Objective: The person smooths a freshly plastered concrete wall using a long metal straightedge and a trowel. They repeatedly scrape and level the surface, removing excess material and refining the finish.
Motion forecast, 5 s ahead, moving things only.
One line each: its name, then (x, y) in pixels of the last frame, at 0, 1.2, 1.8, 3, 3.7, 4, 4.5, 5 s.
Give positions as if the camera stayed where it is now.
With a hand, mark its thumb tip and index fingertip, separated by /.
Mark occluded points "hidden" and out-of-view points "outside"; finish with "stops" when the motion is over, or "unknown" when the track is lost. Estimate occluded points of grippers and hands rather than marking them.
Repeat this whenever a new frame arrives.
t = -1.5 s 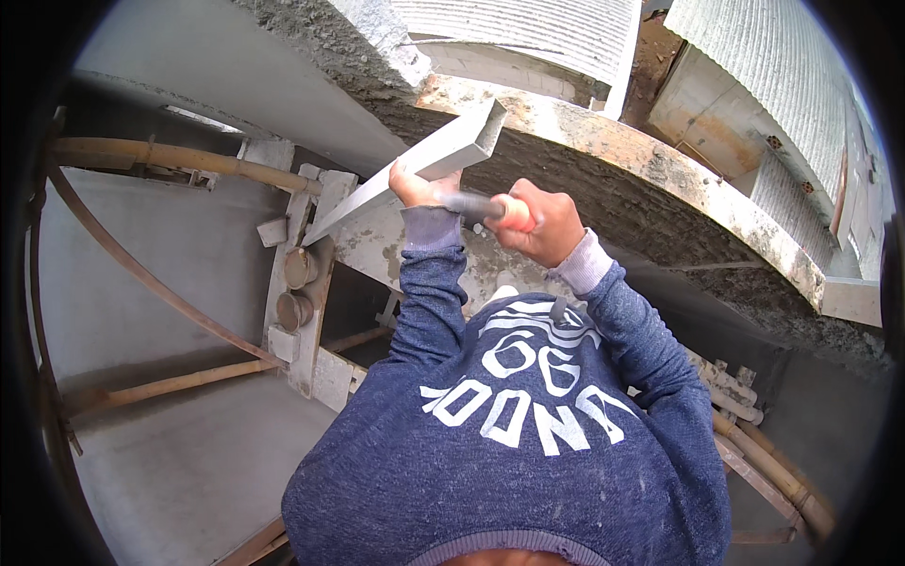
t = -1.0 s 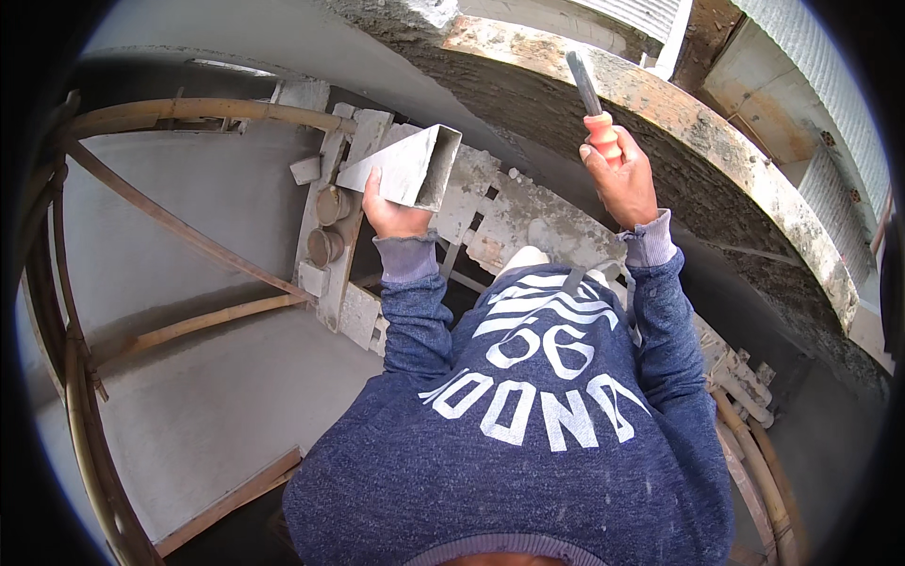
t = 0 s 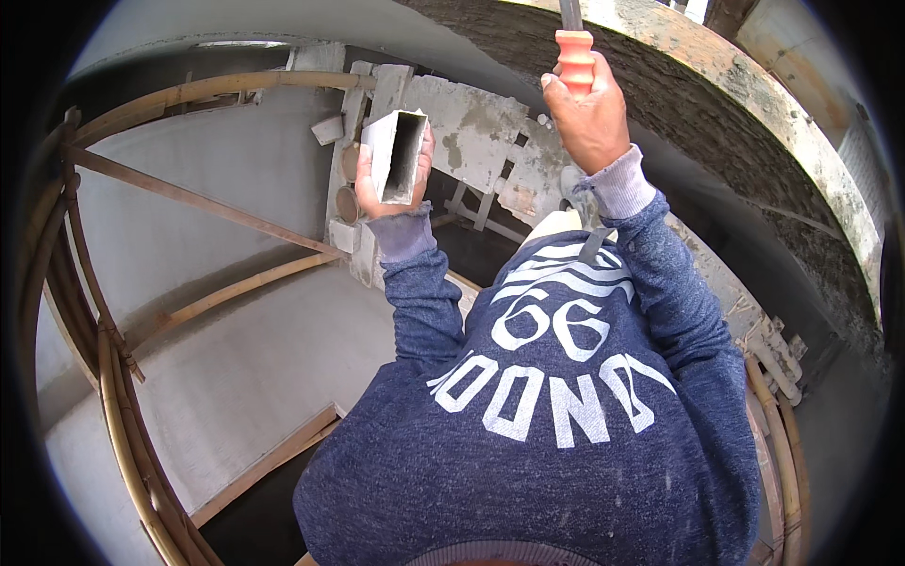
long aluminium straightedge: (385, 149) (388, 166) (435, 153) (428, 122) (452, 123) (480, 128) (514, 111) (404, 48)
chisel with orange grip: (574, 50) (491, 150) (608, 129) (677, 65) hidden (878, 257) (807, 232) (760, 222)
left hand: (360, 147)/(381, 118) (373, 164)/(394, 138) (473, 145)/(504, 119) (422, 122)/(442, 107) (440, 139)/(477, 119) (472, 125)/(497, 116) (525, 104)/(550, 102) (436, 45)/(454, 57)
right hand: (538, 91)/(548, 83) (515, 177)/(502, 150) (599, 138)/(596, 127) (644, 84)/(678, 66) unknown

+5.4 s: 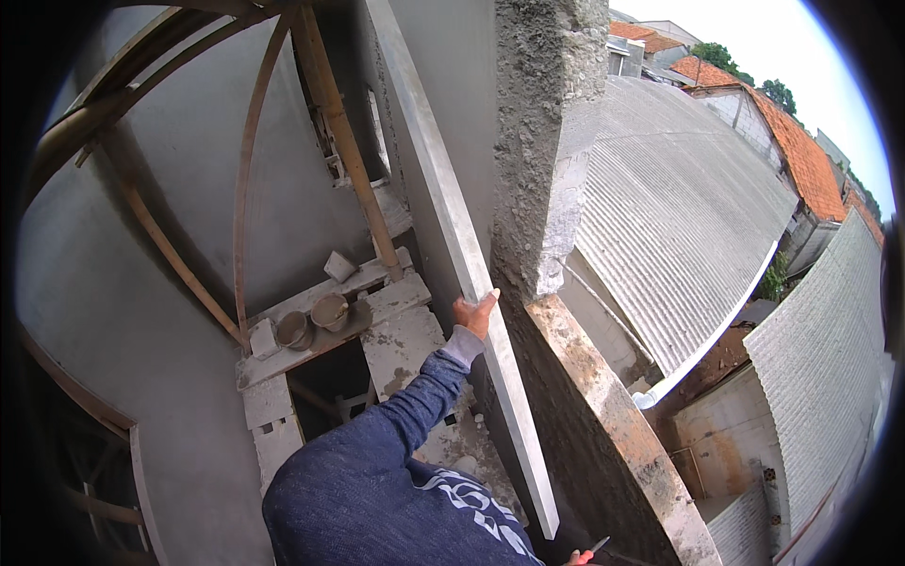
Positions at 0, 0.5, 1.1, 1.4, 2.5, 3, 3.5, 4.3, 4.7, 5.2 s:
long aluminium straightedge: (470, 262) (451, 281) (417, 278) (399, 271) (389, 262) (425, 266) (417, 255) (420, 258) (420, 257) (432, 254)
chisel with orange grip: (587, 556) (610, 496) (581, 418) (590, 428) (533, 398) (461, 420) (483, 449) (504, 460) (521, 463) (509, 469)
left hand: (497, 292)/(488, 287) (470, 289)/(453, 277) (432, 280)/(413, 259) (411, 268)/(401, 254) (400, 249)/(392, 232) (440, 229)/(417, 209) (418, 190)/(408, 168) (413, 163)/(410, 130) (421, 150)/(419, 132) (426, 144)/(430, 117)
right hand: (569, 540)/(576, 547) (593, 494)/(603, 495) (561, 417)/(577, 414) (570, 429)/(587, 424) (505, 398)/(512, 404) (451, 434)/(466, 435) (477, 461)/(491, 463) (481, 465)/(493, 468) (505, 464)/(508, 467) (490, 466)/(486, 469)

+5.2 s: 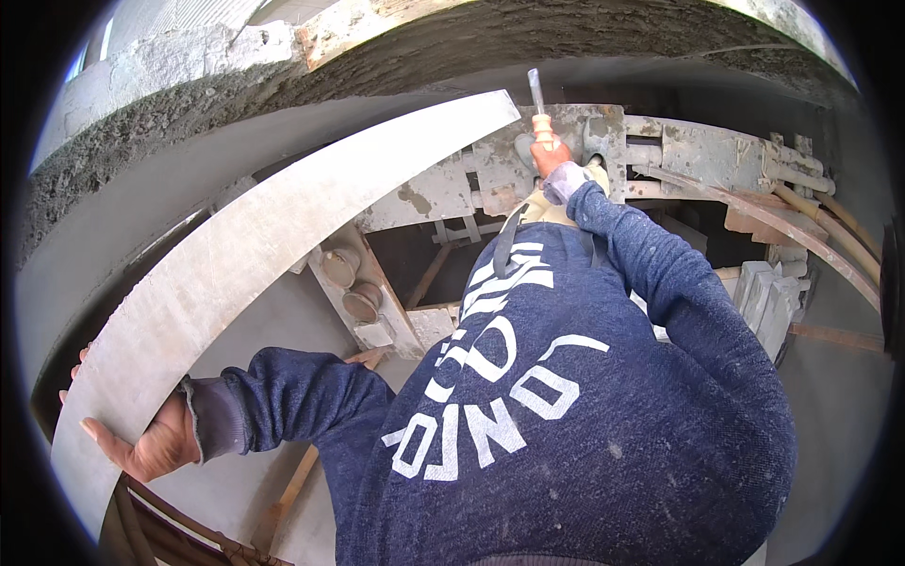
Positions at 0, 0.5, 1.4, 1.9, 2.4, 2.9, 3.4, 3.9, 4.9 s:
long aluminium straightedge: (198, 290) (195, 269) (202, 273) (213, 266) (201, 264) (221, 260) (270, 255) (257, 248) (235, 252)
chisel with orange grip: (542, 123) (537, 124) (524, 137) (521, 138) (563, 116) (648, 130) (656, 117) (648, 115) (630, 113)
left hand: (89, 420)/(73, 390) (79, 429)/(66, 408) (82, 422)/(76, 397) (94, 388)/(87, 366) (104, 361)/(86, 343) (231, 234)/(207, 244) (308, 257)/(282, 234) (270, 226)/(249, 232) (233, 238)/(218, 233)
right hand: (530, 146)/(534, 150) (524, 143)/(526, 150) (520, 153)/(527, 147) (521, 154)/(528, 151) (550, 134)/(555, 135) (632, 143)/(632, 148) (649, 134)/(649, 141) (641, 131)/(644, 139) (624, 137)/(626, 137)

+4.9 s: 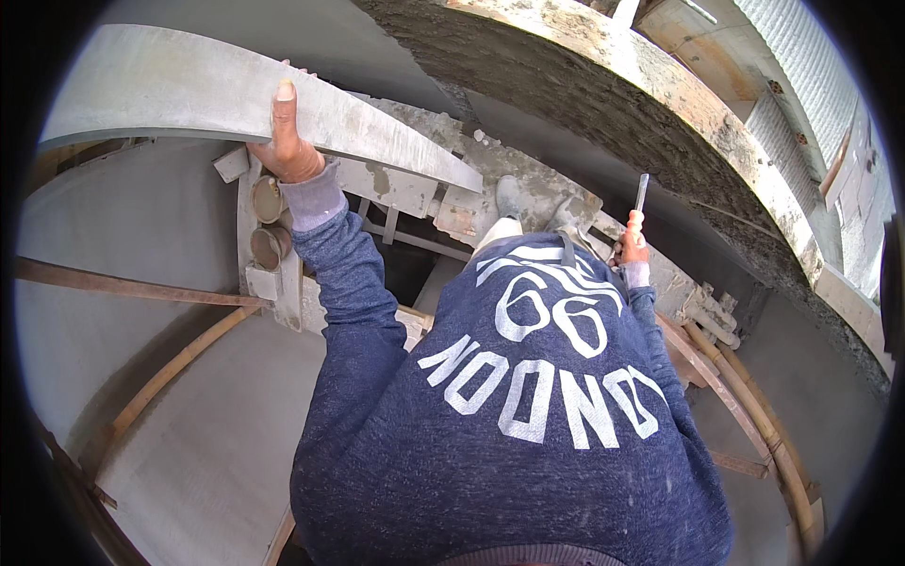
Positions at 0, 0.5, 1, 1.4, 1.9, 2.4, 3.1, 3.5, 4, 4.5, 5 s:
long aluminium straightedge: (269, 102) (244, 136) (250, 78) outside (725, 4) (811, 114) (741, 252) (722, 258) (751, 277) (744, 283) (736, 289)
chisel with orange grip: (636, 218) (636, 210) (641, 124) hidden hidden hidden (810, 230) (764, 220) (802, 399) (814, 432) (795, 391)
left hand: (289, 84)/(261, 68) (288, 124)/(266, 118) (349, 111)/(332, 92) (447, 77)/(422, 61) (571, 128)/(566, 95) (520, 123)/(520, 95) (691, 310)/(775, 180) (753, 335)/(817, 290) (754, 300)/(791, 272) (740, 308)/(776, 283) (730, 314)/(769, 292)
right hand: (621, 231)/(622, 232) (622, 221)/(623, 225) (624, 148)/(636, 117) unknown

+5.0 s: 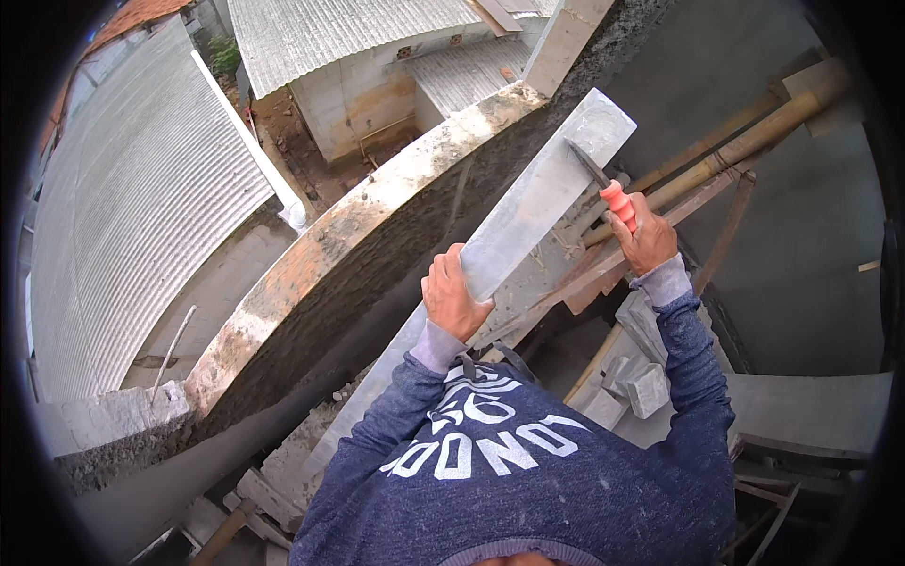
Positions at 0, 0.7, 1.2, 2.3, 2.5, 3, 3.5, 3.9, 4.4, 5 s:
chisel with orange grip: (612, 194) (629, 191) (658, 234) (630, 193) (683, 190) (630, 199) (654, 200) (659, 210) (643, 239) (635, 197)
left hand: (488, 296)/(465, 246) (487, 301)/(466, 252) (491, 306)/(469, 256) (496, 311)/(476, 263) (494, 311)/(473, 263) (493, 309)/(469, 261) (493, 305)/(471, 256) (488, 308)/(466, 260) (484, 306)/(460, 258) (480, 304)/(456, 255)
right hand: (615, 219)/(630, 205) (625, 214)/(642, 196) (625, 227)/(642, 210) (637, 215)/(652, 199) (643, 200)/(662, 188) (637, 216)/(651, 198) (641, 221)/(658, 204) (644, 229)/(661, 208) (627, 236)/(636, 217) (622, 223)/(636, 197)

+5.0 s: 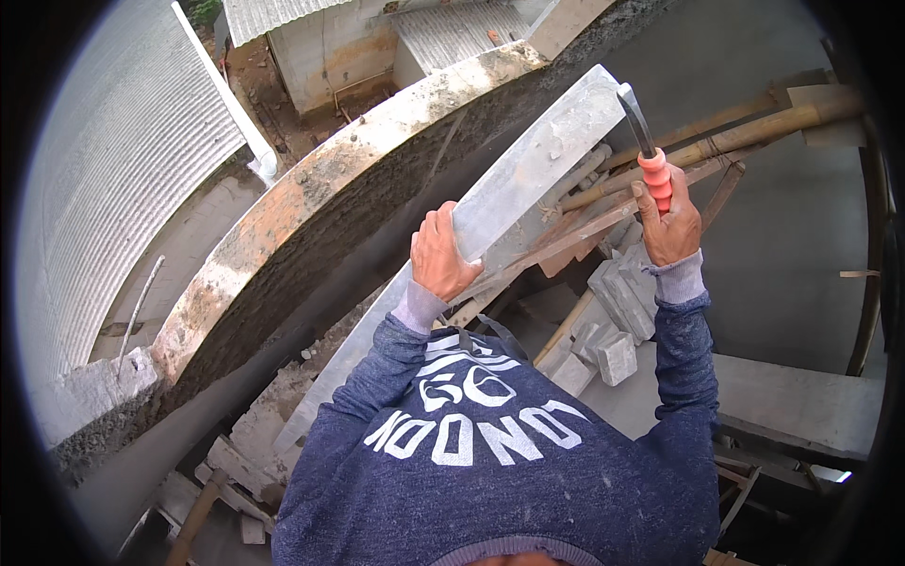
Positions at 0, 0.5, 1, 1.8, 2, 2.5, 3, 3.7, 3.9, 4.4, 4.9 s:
long aluminium straightedge: (441, 255) (443, 261) (442, 259) (435, 262) (437, 262) (438, 262) (433, 263) (432, 267) (430, 263) (432, 282) (434, 286)
chisel with orange grip: (652, 163) (628, 156) (671, 188) (594, 191) (614, 194) (648, 224) (595, 183) (588, 198) (630, 191) (582, 214) (583, 192)
left hand: (478, 255)/(458, 202) (477, 266)/(458, 212) (477, 263)/(458, 212) (472, 260)/(452, 208) (473, 265)/(452, 213) (473, 269)/(454, 215) (468, 266)/(447, 212) (466, 271)/(446, 218) (460, 272)/(440, 217) (433, 312)/(458, 246) (443, 303)/(448, 266)
right hand: (637, 186)/(652, 164) (630, 180)/(651, 155) (629, 194)/(653, 176) (613, 214)/(625, 188) (607, 215)/(620, 189) (615, 211)/(640, 188) (615, 209)/(618, 183) (604, 233)/(608, 207) (601, 215)/(616, 198) (570, 223)/(552, 214) (562, 191)/(555, 180)

